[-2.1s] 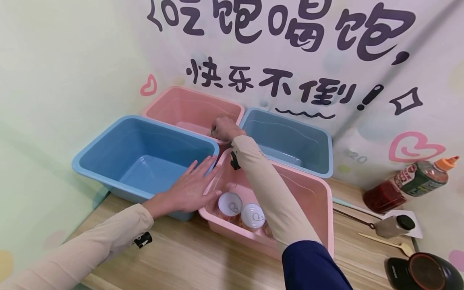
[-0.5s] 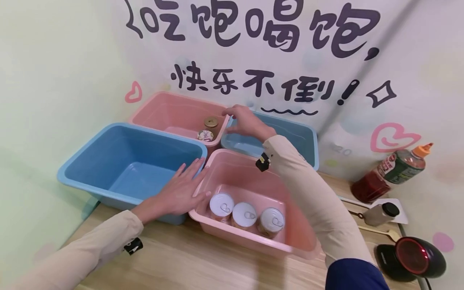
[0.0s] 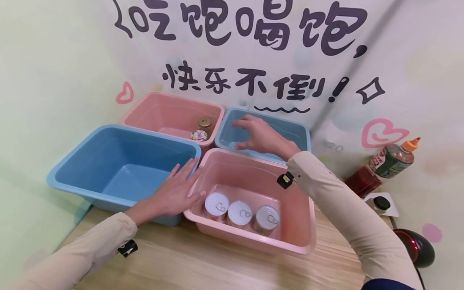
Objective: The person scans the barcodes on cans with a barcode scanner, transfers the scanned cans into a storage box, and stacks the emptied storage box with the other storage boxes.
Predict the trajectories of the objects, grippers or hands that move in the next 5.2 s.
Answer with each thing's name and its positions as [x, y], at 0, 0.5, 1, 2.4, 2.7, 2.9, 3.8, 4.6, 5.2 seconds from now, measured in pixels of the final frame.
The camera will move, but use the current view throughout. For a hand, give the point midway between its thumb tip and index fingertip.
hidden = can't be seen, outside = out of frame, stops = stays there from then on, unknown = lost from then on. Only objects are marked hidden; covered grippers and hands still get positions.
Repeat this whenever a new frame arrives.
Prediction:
yellow-orange labeled can with silver pull-tab lid: [216, 206] [216, 206] [216, 206] [213, 205] [212, 205] [213, 204] [217, 191] [247, 179] [289, 173]
right hand: [232, 138] [233, 172] [224, 194] [204, 206] [204, 204] [203, 204] [211, 192] [243, 178] [289, 174]

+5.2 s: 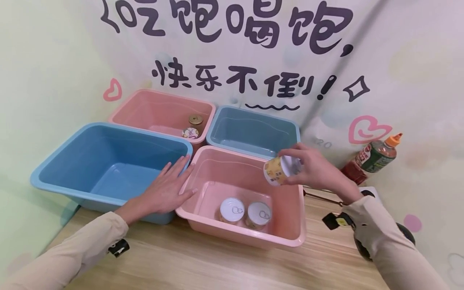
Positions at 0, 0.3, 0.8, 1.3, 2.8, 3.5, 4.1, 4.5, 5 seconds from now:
yellow-orange labeled can with silver pull-tab lid: [280, 169] [311, 175] [346, 199] [362, 217] [367, 224] [368, 214] [346, 171] [311, 147] [281, 140]
right hand: [280, 170] [309, 175] [346, 201] [361, 219] [368, 225] [368, 215] [347, 170] [310, 144] [278, 135]

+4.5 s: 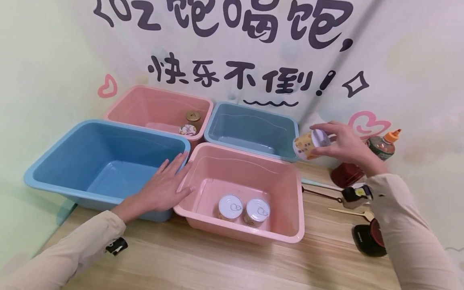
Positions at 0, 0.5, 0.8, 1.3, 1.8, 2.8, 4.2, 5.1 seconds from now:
yellow-orange labeled can with silver pull-tab lid: [310, 144] [280, 137] [272, 138] [268, 142] [265, 145] [270, 149] hidden hidden
right hand: [309, 141] [277, 132] [268, 134] [264, 138] [262, 144] [265, 149] [260, 146] [251, 153]

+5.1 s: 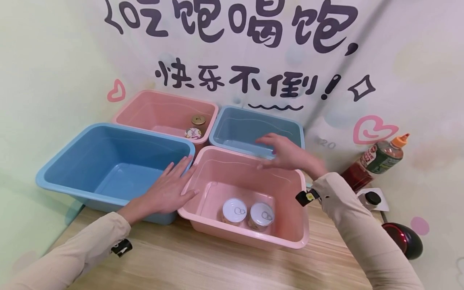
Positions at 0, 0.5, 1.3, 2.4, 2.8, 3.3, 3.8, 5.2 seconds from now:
pale yellow labeled can with silver pull-tab lid: [233, 212] [233, 212] [232, 211] [230, 213] [229, 212] [229, 212] [230, 201] [308, 181]
right hand: [255, 156] [235, 187] [226, 209] [225, 217] [225, 217] [222, 216] [225, 201] [306, 183]

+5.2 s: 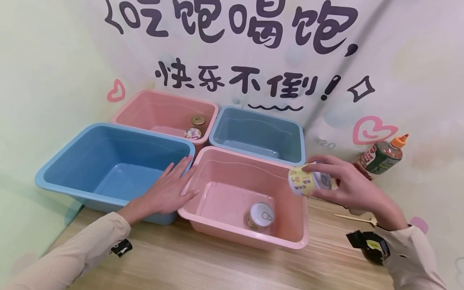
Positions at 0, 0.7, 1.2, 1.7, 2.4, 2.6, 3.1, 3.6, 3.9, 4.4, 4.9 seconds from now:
pale yellow labeled can with silver pull-tab lid: [308, 181] [350, 205] [359, 214] [366, 225] [365, 213] [360, 198] [321, 154] [271, 139] [258, 140] [245, 141] [243, 145]
right hand: [306, 183] [347, 210] [357, 220] [364, 228] [363, 216] [359, 202] [318, 160] [268, 142] [255, 141] [241, 143] [239, 145]

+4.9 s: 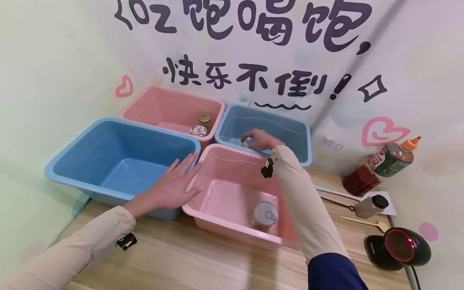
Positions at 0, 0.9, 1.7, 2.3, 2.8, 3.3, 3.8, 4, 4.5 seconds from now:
pale yellow labeled can with silver pull-tab lid: [249, 143] [260, 149] [262, 149] hidden hidden hidden hidden hidden hidden
right hand: [245, 144] [256, 150] [257, 153] [260, 147] [262, 143] [263, 152] [259, 170] [255, 178] [250, 197]

